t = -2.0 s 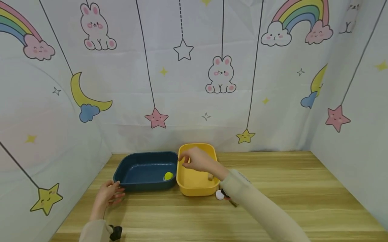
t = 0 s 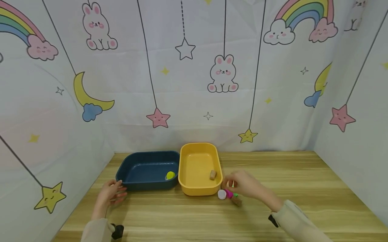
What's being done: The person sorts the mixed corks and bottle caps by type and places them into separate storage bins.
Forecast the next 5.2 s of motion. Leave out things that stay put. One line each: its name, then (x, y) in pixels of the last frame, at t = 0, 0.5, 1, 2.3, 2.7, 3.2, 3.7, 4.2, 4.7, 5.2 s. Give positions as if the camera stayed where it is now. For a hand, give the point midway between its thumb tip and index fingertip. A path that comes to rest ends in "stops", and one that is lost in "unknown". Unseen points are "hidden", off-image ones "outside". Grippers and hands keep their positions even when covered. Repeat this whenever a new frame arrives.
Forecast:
brown cork: (237, 202) (237, 202) (235, 201) (235, 201) (234, 194) (230, 183) (220, 171) (211, 163) (210, 185) (210, 185)
pink bottle cap: (229, 194) (229, 194) (229, 194) (229, 194) (232, 199) (235, 204) stops
right hand: (222, 187) (223, 195) (227, 198) (234, 200) (233, 193) (229, 183) (219, 172) (210, 164) stops

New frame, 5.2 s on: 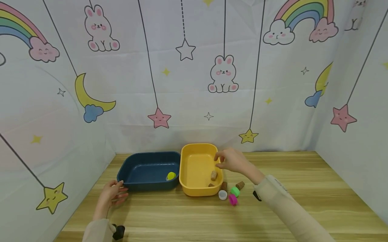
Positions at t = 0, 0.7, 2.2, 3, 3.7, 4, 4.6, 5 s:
pink bottle cap: (233, 200) (233, 200) (236, 203) (234, 197) (232, 188) (225, 181) (208, 168) (197, 161)
right hand: (212, 163) (222, 176) (231, 202) (230, 197) (228, 188) (220, 181) (205, 169) (193, 162)

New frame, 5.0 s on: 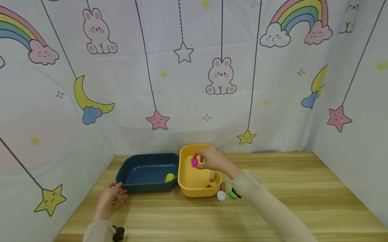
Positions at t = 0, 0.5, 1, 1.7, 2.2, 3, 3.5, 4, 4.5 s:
pink bottle cap: (195, 162) (182, 158) (170, 157) (166, 181) stops
right hand: (192, 163) (179, 159) (168, 157) (164, 159) (169, 160) (188, 161) (196, 164) (207, 167) (216, 172)

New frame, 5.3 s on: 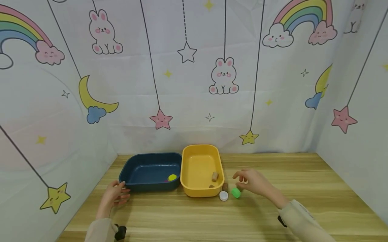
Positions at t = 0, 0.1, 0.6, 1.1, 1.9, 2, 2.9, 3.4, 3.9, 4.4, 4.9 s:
brown cork: (241, 188) (241, 188) (241, 188) (241, 187) (241, 188) (241, 188) (242, 187) (242, 185) (242, 185) (243, 182) (238, 175)
right hand: (231, 181) (231, 182) (232, 188) (232, 191) (233, 191) (233, 191) (234, 189) (238, 184) (239, 184) (239, 182) (235, 175)

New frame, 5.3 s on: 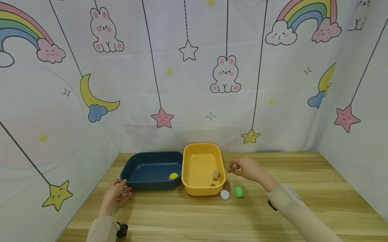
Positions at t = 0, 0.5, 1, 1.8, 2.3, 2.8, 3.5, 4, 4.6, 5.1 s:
brown cork: (232, 169) (220, 170) (217, 181) stops
green bottle cap: (239, 192) (239, 192) (239, 192) (239, 192) (239, 192) (238, 191) (235, 190) (235, 191) (236, 188) (232, 175)
right hand: (227, 170) (217, 170) (216, 171) (226, 175) (233, 181) (235, 187) (233, 188) (233, 188) (233, 187) (229, 174)

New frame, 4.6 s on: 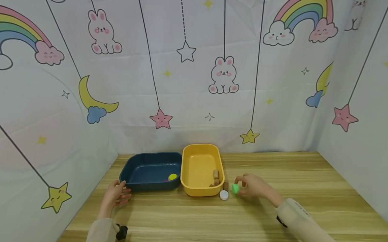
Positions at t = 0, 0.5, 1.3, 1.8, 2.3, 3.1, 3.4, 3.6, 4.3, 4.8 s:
green bottle cap: (235, 188) (231, 175) (204, 160) (185, 159) (172, 156) (159, 169) stops
right hand: (233, 187) (228, 175) (202, 160) (183, 160) (170, 156) (173, 158) (179, 160) (183, 159) (200, 167) (216, 172)

